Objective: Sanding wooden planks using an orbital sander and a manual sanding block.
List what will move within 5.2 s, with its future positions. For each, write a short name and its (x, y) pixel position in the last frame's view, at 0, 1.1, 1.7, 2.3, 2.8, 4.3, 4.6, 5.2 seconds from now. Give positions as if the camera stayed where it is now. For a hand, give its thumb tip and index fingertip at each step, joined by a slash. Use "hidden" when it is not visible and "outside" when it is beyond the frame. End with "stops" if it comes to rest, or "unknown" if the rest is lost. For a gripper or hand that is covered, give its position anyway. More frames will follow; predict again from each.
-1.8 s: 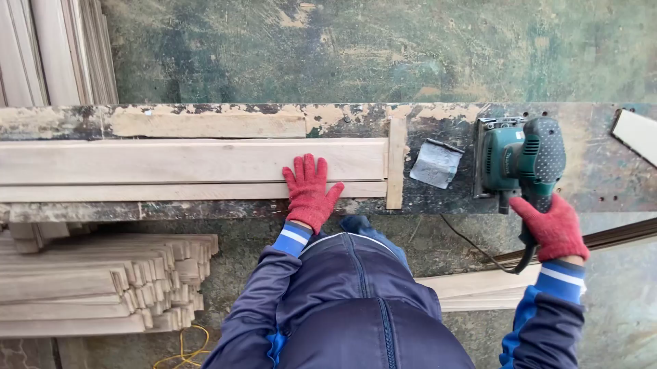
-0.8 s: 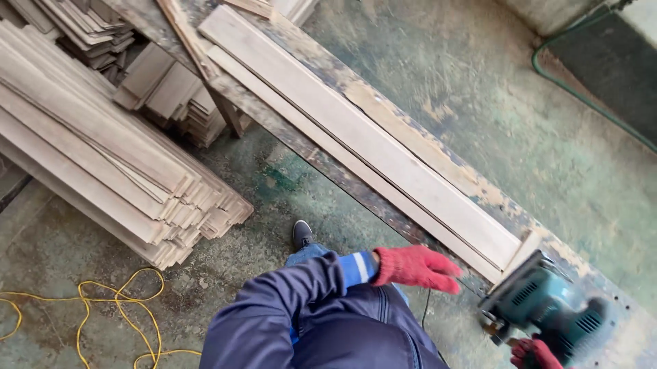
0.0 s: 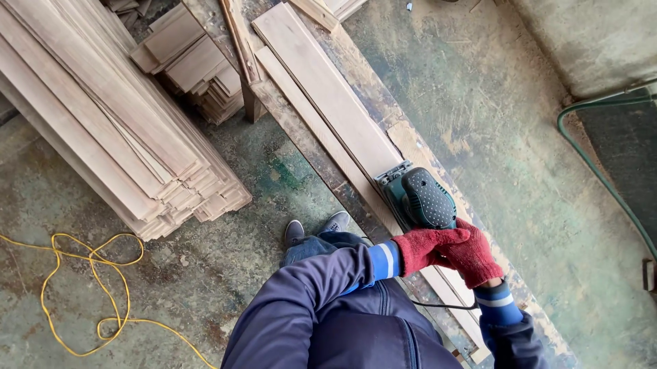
teal and black orbital sander: (419, 201) (364, 139) (304, 68) (293, 50) (354, 103) (413, 177) (373, 148) (302, 75)
left hand: (462, 236)/(461, 233) (405, 169)/(404, 169) (344, 88)/(350, 92) (331, 66)/(339, 77) (393, 123)/(395, 131) (452, 213)/(452, 211) (413, 181)/(413, 177) (340, 96)/(345, 101)
right hand: (439, 227)/(441, 221) (380, 165)/(386, 157) (323, 85)/(326, 94) (309, 69)/(317, 76) (371, 123)/(372, 131) (425, 210)/(433, 208) (386, 190)/(396, 179) (319, 94)/(325, 100)

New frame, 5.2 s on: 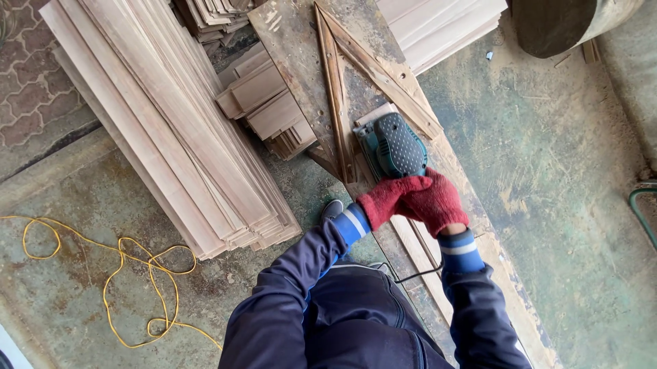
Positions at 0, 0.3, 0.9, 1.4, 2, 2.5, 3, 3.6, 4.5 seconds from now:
teal and black orbital sander: (392, 148) (390, 110) (401, 147) (441, 231) (510, 320) (481, 294) (421, 213) (382, 128) (428, 192)
left hand: (429, 182)/(427, 180) (423, 144)/(424, 146) (432, 183)/(432, 182) (469, 272)/(466, 267) outside (512, 352)/(510, 352) (461, 250)/(443, 244) (417, 155)/(408, 161) (473, 238)/(448, 226)
right hand: (410, 179)/(410, 179) (406, 146)/(406, 145) (415, 181)/(416, 183) (450, 274)/(453, 271) (511, 368)/(513, 365) (489, 345)/(491, 335) (433, 252)/(436, 248) (392, 157)/(401, 157) (432, 229)/(441, 226)

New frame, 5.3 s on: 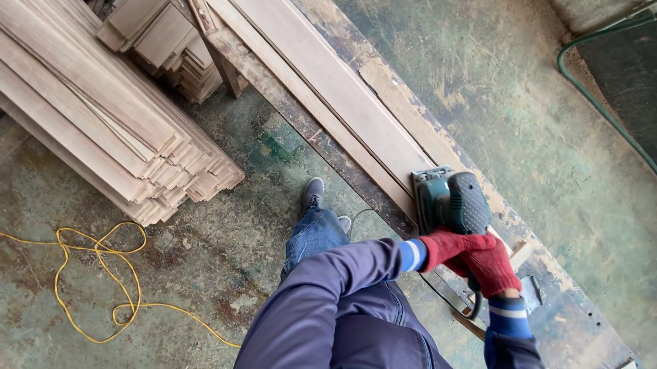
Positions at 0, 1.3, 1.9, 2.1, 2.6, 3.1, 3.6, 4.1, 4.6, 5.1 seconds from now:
teal and black orbital sander: (452, 203) (362, 119) (434, 202) (459, 226) (475, 251) (424, 178) (412, 140) (468, 219) (454, 228) (399, 153)
left hand: (495, 246)/(476, 243) (373, 136)/(379, 148) (469, 230)/(450, 227) (501, 262)/(469, 247) (510, 292)/(489, 288) (476, 206)/(456, 205) (464, 170)/(441, 170) (508, 252)/(489, 253) (494, 261)/(475, 259) (436, 177)/(416, 183)
right hand: (468, 230)/(464, 242) (400, 149)/(391, 155) (454, 233)/(446, 225) (487, 259)/(474, 248) (482, 282)/(482, 285) (441, 211)/(442, 204) (427, 181)/(431, 171) (482, 243)/(477, 247) (467, 260)/(470, 261) (409, 186)/(414, 178)

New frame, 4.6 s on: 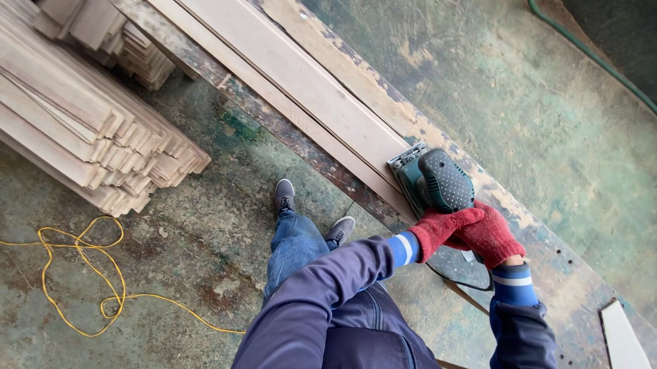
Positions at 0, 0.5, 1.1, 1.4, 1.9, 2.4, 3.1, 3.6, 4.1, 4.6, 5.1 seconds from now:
teal and black orbital sander: (434, 181) (354, 110) (262, 49) (293, 69) (395, 138) (480, 188) (436, 167) (363, 104) (293, 77) (369, 139) (462, 206)
left hand: (481, 209)/(467, 212) (394, 126)/(384, 140) (284, 75)/(300, 87) (314, 96)/(327, 107) (430, 168)/(419, 168) (526, 226)/(498, 219) (480, 202)/(453, 198) (399, 133)/(392, 133) (306, 99)/(324, 110) (386, 156)/(385, 164) (513, 247)/(480, 229)
right hand: (450, 213)/(459, 215) (367, 141)/(377, 134) (285, 82)/(293, 84) (321, 103)/(327, 103) (415, 171)/(415, 165) (497, 223)/(491, 218) (456, 200)/(453, 204) (380, 135)/(382, 129) (326, 126)/(339, 117) (393, 174)/(398, 172) (468, 239)/(469, 245)

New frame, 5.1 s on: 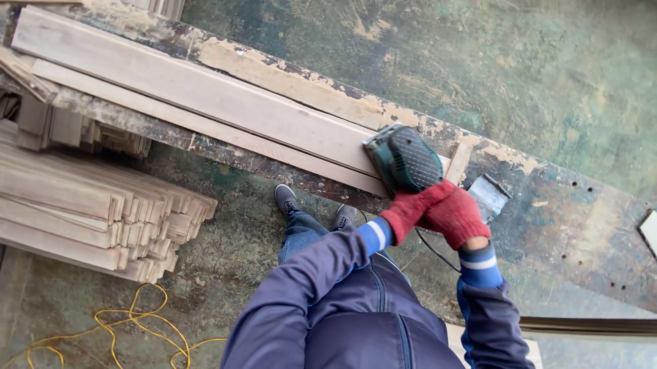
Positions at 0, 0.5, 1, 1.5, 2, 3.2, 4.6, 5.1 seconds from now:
teal and black orbital sander: (406, 159) (438, 165) (358, 136) (282, 113) (202, 96) (33, 74) (346, 136) (344, 136)
left hand: (457, 184)/(434, 175) (475, 200)/(461, 202) (382, 156)/(384, 163) (275, 118)/(294, 134) (175, 90)/(205, 105) (31, 76)/(60, 79) (340, 155)/(342, 159) (341, 154)/(345, 163)
right hand: (420, 190)/(429, 194) (450, 198)/(454, 208) (360, 173)/(374, 168) (259, 138)/(278, 134) (157, 113)/(183, 109) (67, 90)/(92, 80) (329, 166)/(342, 179) (332, 163)/(343, 173)

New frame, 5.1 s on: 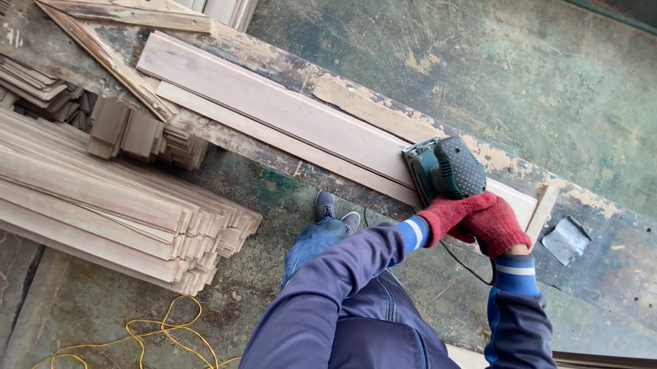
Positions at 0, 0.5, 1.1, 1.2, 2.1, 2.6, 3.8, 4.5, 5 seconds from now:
teal and black orbital sander: (447, 170) (327, 136) (312, 138) (334, 145) (525, 194) (649, 238) outside stops
small gray sandpaper piece: (567, 240) (567, 240) (567, 240) (567, 240) (567, 240) (567, 240) (587, 263) (520, 214) (441, 191)
left hand: (488, 199)/(474, 206) (362, 146)/(367, 150) (332, 151)/(346, 154) (357, 158)/(370, 163) (604, 237)/(566, 229) outside (351, 256)/(355, 263) (280, 293)/(278, 289) (276, 269)/(279, 267)
right hand: (465, 206)/(470, 215) (353, 160)/(359, 159) (359, 158)/(365, 160) (381, 167)/(386, 169) (566, 234)/(558, 233) outside (570, 266)/(594, 248) (535, 214)/(540, 204) (414, 183)/(426, 158)

